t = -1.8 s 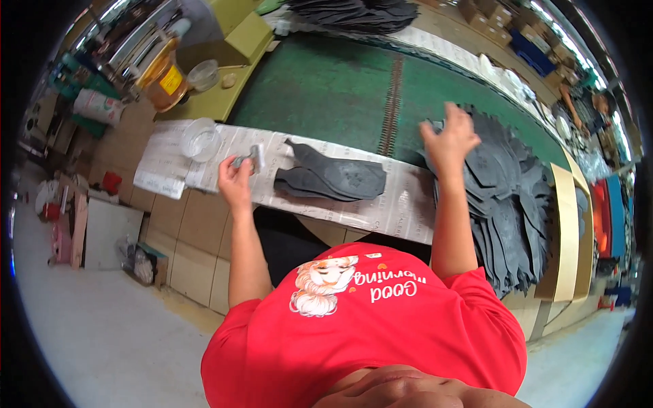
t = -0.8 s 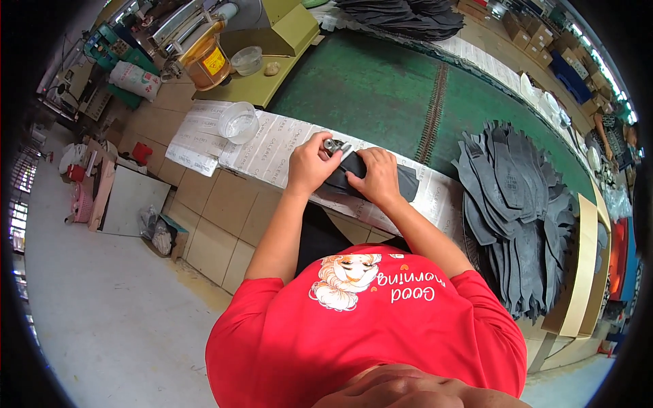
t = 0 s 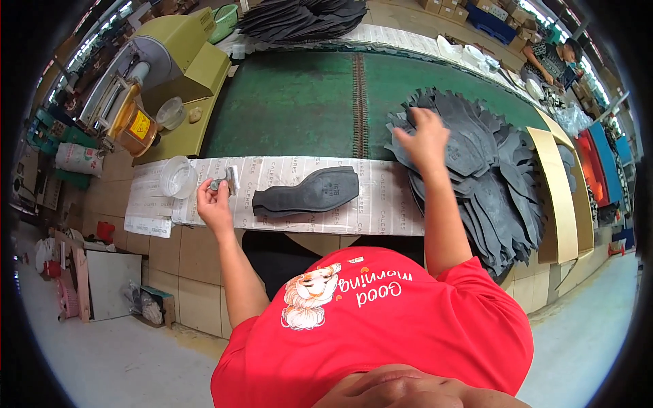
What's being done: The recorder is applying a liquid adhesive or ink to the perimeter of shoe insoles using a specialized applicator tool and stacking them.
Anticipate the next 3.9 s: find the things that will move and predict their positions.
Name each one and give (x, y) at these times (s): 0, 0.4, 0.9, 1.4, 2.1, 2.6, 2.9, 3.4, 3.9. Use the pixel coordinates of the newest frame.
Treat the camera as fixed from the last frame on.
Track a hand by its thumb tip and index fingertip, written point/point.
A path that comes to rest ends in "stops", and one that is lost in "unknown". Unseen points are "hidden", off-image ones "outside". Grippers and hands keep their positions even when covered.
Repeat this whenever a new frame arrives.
metal roller applicator: (227, 182) (245, 184) (244, 186) (238, 180) (238, 185) (240, 187) (242, 185) (275, 181) (277, 177)
black shoe insole: (312, 193) (303, 191) (297, 191) (297, 190) (305, 167) (466, 137) (449, 133) stops
left hand: (222, 182)/(212, 178) (247, 186)/(234, 181) (244, 187)/(229, 183) (239, 182)/(225, 179) (229, 188)/(222, 183) (230, 188)/(225, 182) (235, 186)/(227, 179) (274, 183)/(260, 176) (276, 181)/(261, 171)
right hand: (393, 134)/(409, 112) (298, 208)/(296, 184) (296, 203)/(296, 182) (296, 204)/(294, 181) (298, 172)/(307, 154) (423, 102)/(438, 94) (297, 201)/(304, 171) stops

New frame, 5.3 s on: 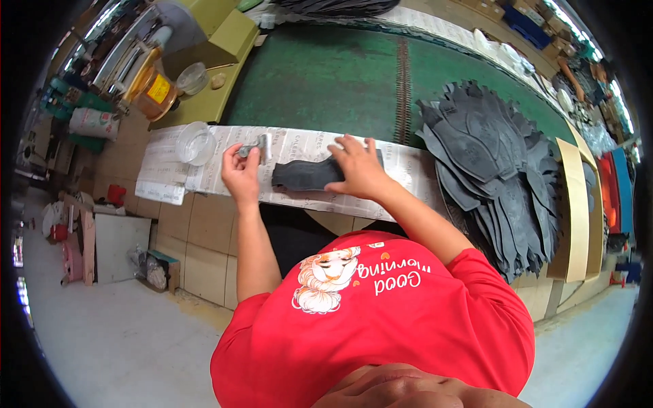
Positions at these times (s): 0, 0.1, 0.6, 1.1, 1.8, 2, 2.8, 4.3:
metal roller applicator: (258, 149) (263, 150) (286, 163) (268, 161) (235, 169) (238, 170) (244, 167) (179, 143)
black shoe insole: (324, 174) (325, 172) (323, 168) (321, 169) (322, 157) (341, 149) (454, 137) (482, 161)
black shoe insole: hidden hidden hidden hidden hidden hidden (335, 166) (318, 158)
left hand: (254, 150)/(242, 144) (261, 151)/(248, 145) (290, 167)/(276, 160) (272, 162)/(256, 157) (231, 170)/(220, 168) (231, 169)/(221, 167) (236, 169)/(226, 165) (181, 134)/(174, 136)
right hand: (336, 183)/(337, 145) (325, 193)/(322, 158) (317, 185)/(320, 159) (317, 186)/(320, 160) (316, 172)/(323, 150) (319, 150)/(327, 137) (445, 141)/(457, 124) (326, 165)/(326, 146)

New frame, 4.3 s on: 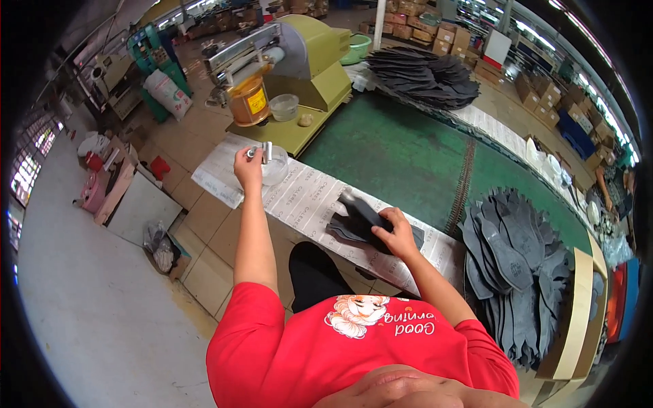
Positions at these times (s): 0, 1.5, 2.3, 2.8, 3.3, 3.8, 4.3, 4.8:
metal roller applicator: (261, 153) (321, 189) (330, 197) (329, 191) (335, 193) (336, 192) (315, 199) (343, 208)
black shoe insole: (375, 219) (446, 202) (507, 256) (507, 256) (507, 256) (507, 256) hidden hidden
black shoe insole: hidden (389, 227) (382, 219) (380, 219) (379, 223) (391, 224) (507, 246) (517, 249)
left hand: (267, 147)/(259, 145) (320, 186)/(312, 180) (328, 196)/(319, 188) (328, 193)/(316, 183) (337, 195)/(325, 184) (338, 193)/(326, 185) (313, 197)/(304, 190) (346, 208)/(335, 199)
right hand: (379, 228)/(385, 213) (441, 213)/(452, 194) (371, 230)/(383, 215) (376, 226)/(383, 210) (373, 235)/(379, 219) (389, 238)/(395, 222) (488, 230)/(499, 216) (363, 234)/(373, 219)

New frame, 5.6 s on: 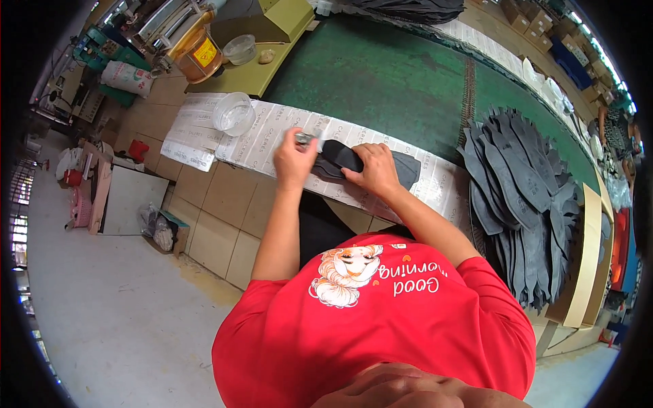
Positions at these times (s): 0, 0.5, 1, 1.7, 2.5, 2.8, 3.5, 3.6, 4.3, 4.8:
metal roller applicator: (310, 140) (273, 147) (237, 96) (225, 102) (310, 113) (300, 126) (304, 137) (303, 138) (332, 134) (338, 139)
black shoe insole: (354, 159) (513, 111) hidden hidden hidden hidden hidden hidden hidden hidden
black shoe insole: hidden (370, 167) (369, 164) (361, 148) (374, 145) (467, 132) (513, 173) stops
black shoe insole: hidden hidden hidden hidden (345, 161) (345, 161) (364, 165) (361, 163) (368, 155) (377, 163)
left hand: (313, 141)/(299, 132) (266, 146)/(255, 140) (236, 97)/(224, 91) (228, 102)/(215, 101) (313, 115)/(299, 107) (297, 126)/(286, 120) (303, 135)/(292, 127) (298, 136)/(287, 128) (331, 135)/(318, 123) (338, 138)/(324, 127)
right hand: (347, 171)/(355, 150) (497, 109)/(512, 110) (373, 177)/(378, 142) (356, 160)/(362, 138) (367, 157)/(376, 133) (457, 140)/(471, 125) (356, 183)/(357, 154) (355, 181)/(359, 152) (365, 171)/(372, 142) (378, 179)/(379, 151)

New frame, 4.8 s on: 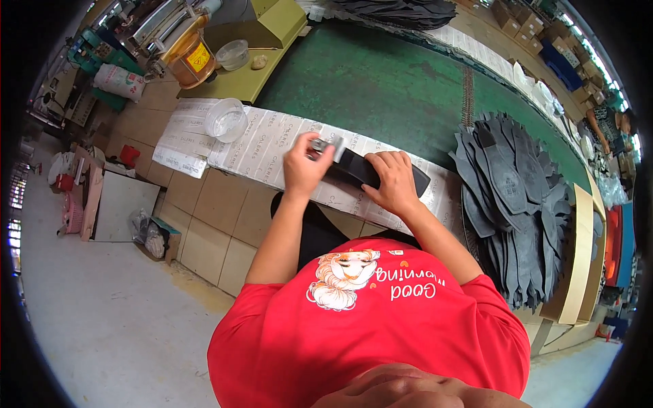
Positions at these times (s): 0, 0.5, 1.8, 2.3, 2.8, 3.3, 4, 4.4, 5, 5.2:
metal roller applicator: (329, 146) (300, 148) (330, 125) (317, 136) (330, 162) (330, 158) (273, 154) (279, 152) (325, 162) (298, 152)
black shoe insole: (368, 170) (526, 164) hidden hidden hidden hidden hidden hidden hidden hidden
black shoe insole: hidden (364, 174) (447, 158) (497, 192) (497, 192) (497, 192) hidden hidden hidden hidden
black shoe insole: hidden hidden (364, 176) (364, 174) (359, 170) (358, 171) (494, 122) (511, 151) hidden hidden
left hand: (329, 145)/(315, 134) (298, 144)/(288, 139) (332, 124)/(318, 117) (317, 135)/(305, 130) (330, 164)/(317, 154) (329, 159)/(318, 145) (268, 153)/(258, 149) (278, 151)/(267, 146) (326, 164)/(314, 155) (301, 153)/(289, 145)
right hand: (369, 185)/(370, 158) (509, 155)/(527, 139) (447, 169)/(457, 147) (373, 179)/(380, 147) (346, 182)/(351, 157) (346, 183)/(351, 159) (485, 131)/(498, 118) (479, 121)/(501, 114) (349, 182)/(351, 159) (349, 180)/(353, 158)

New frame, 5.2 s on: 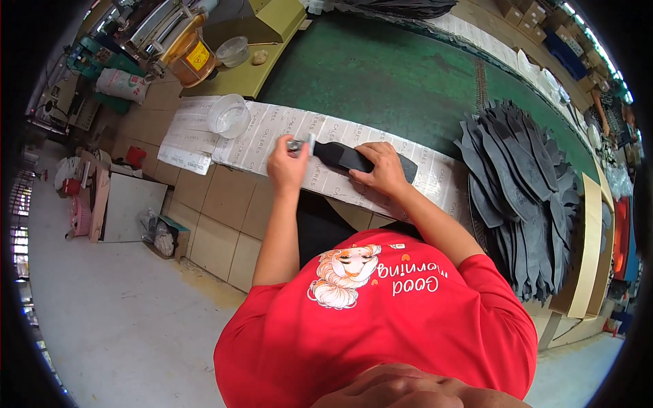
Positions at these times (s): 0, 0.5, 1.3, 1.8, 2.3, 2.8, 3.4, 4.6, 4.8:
metal roller applicator: (303, 145) (306, 141) (278, 145) (314, 149) (286, 139) (284, 143) (277, 147) (308, 141) (324, 148)
black shoe insole: (359, 159) (359, 161) (523, 171) (520, 171) (520, 171) (520, 171) (520, 171) hidden hidden
black shoe insole: hidden hidden (362, 165) (359, 162) (356, 161) (357, 162) (424, 119) hidden hidden
left hand: (306, 145)/(293, 138) (310, 142)/(298, 135) (274, 143)/(266, 139) (317, 150)/(305, 143) (292, 139)/(280, 134) (286, 141)/(275, 138) (270, 144)/(264, 140) (304, 140)/(296, 134) (323, 147)/(311, 140)
right hand: (356, 172)/(358, 149) (355, 173)/(358, 151) (484, 159)/(501, 135) (354, 177)/(355, 151) (353, 176)/(357, 150) (353, 176)/(357, 151) (419, 140)/(432, 119) (360, 173)/(371, 142) (358, 171)/(367, 148)

